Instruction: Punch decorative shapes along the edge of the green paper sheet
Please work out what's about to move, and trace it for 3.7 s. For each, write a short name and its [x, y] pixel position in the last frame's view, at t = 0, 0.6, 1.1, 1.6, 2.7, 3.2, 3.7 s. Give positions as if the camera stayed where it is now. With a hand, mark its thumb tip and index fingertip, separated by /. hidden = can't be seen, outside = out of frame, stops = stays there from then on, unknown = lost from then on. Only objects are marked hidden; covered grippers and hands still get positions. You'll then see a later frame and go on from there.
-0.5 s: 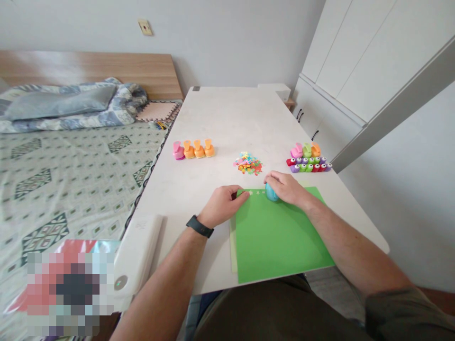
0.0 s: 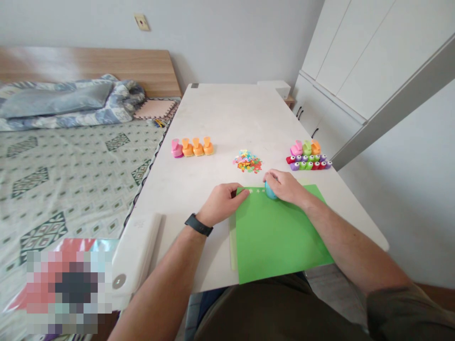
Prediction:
blue craft punch: [270, 191] [270, 191] [268, 191] [268, 190] [284, 184] [269, 178] [265, 170]
left hand: [249, 192]/[240, 203] [249, 192]/[240, 202] [250, 192]/[240, 202] [249, 191]/[239, 202] [257, 205]/[249, 213] [256, 207]/[247, 215] [256, 206]/[244, 214]
right hand: [266, 175]/[264, 183] [266, 175]/[264, 183] [265, 174]/[263, 183] [264, 172]/[262, 182] [274, 169]/[275, 175] [260, 164]/[262, 171] [258, 155]/[260, 164]

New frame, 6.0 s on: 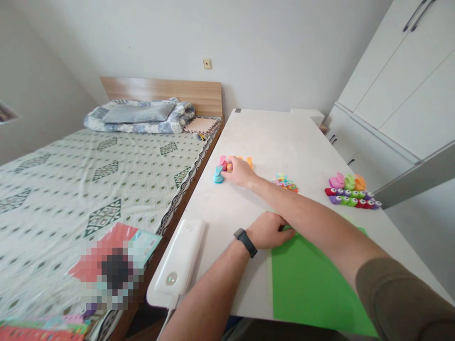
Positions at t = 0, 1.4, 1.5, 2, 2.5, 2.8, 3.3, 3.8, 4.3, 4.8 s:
light pink craft punch: [336, 181] [333, 169] [332, 171] [326, 206] [327, 212] stops
right hand: [223, 174]/[227, 167] [332, 173]/[336, 170] [330, 175]/[335, 172] [324, 199]/[326, 197] [324, 206]/[322, 203] [322, 206]/[321, 204] [323, 203]/[322, 203] stops

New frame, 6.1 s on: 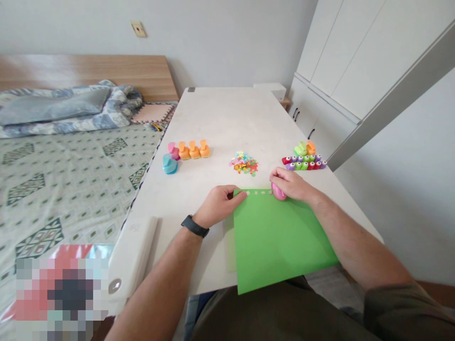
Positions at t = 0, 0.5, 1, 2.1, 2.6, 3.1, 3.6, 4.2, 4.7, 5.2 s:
green paper sheet: [282, 236] [281, 236] [281, 235] [281, 235] [281, 235] [279, 233] [280, 233] [282, 239] [289, 247] [288, 247]
light pink craft punch: [278, 190] [278, 191] [277, 191] [277, 191] [275, 192] [274, 191] [284, 177] [294, 183] [300, 198] [299, 196]
left hand: [247, 194]/[238, 205] [247, 194]/[238, 205] [247, 194]/[239, 204] [247, 194]/[239, 204] [247, 194]/[240, 204] [247, 194]/[238, 205] [246, 195]/[238, 205] [254, 210]/[250, 216] [255, 217]/[252, 222] [255, 217]/[252, 220]
right hand: [271, 179]/[272, 182] [271, 178]/[271, 183] [271, 177]/[271, 182] [273, 175]/[270, 180] [273, 174]/[270, 179] [271, 174]/[270, 180] [285, 158]/[285, 165] [282, 169]/[281, 172] [281, 190]/[275, 191] [281, 192]/[277, 191]

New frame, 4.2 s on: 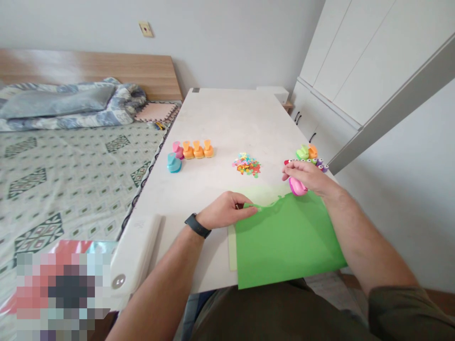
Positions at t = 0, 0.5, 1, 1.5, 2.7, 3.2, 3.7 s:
green paper sheet: [285, 240] [292, 247] [291, 248] [291, 249] [291, 248] [290, 252] [282, 254]
light pink craft punch: [297, 186] [303, 200] [301, 198] hidden [257, 165] [234, 169] [196, 173]
right hand: [286, 171]/[284, 174] [283, 192]/[277, 192] [284, 193]/[279, 192] [283, 199]/[283, 197] [258, 171]/[258, 173] [226, 158]/[228, 161] [177, 157]/[189, 166]

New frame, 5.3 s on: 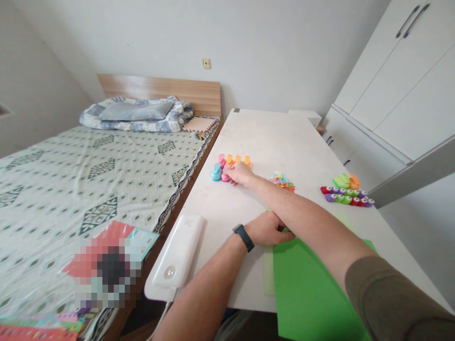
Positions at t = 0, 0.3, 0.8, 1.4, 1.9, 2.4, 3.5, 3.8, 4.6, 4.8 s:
green paper sheet: [327, 286] [327, 286] [336, 284] [338, 283] [342, 285] [341, 285] [332, 268] [325, 254] [319, 245] [319, 245]
lime green craft punch: [342, 181] [342, 181] [342, 181] [342, 181] [341, 180] [347, 198] [326, 204] [321, 197] [324, 194] [325, 195]
left hand: [294, 239]/[297, 237] [296, 236]/[285, 240] [295, 228]/[285, 234] [298, 228]/[287, 235] [302, 230]/[289, 237] [302, 233]/[288, 239] [292, 217]/[280, 225] [287, 210]/[278, 218] [285, 206]/[282, 211] [285, 205]/[281, 210]
right hand: [223, 170]/[228, 178] [230, 169]/[235, 175] [293, 160]/[294, 163] [341, 176]/[345, 176] [343, 175]/[347, 177] [350, 189]/[349, 189] [327, 199]/[332, 201] [319, 192]/[322, 191] [323, 191]/[318, 185] [324, 191]/[318, 185]

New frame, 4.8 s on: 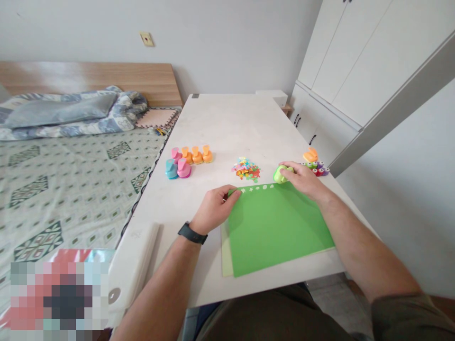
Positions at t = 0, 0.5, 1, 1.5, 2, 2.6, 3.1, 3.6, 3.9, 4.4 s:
lime green craft punch: [282, 174] [280, 180] [281, 186] stops
right hand: [281, 171]/[278, 165] [279, 175]/[275, 172] [276, 177]/[274, 181] stops

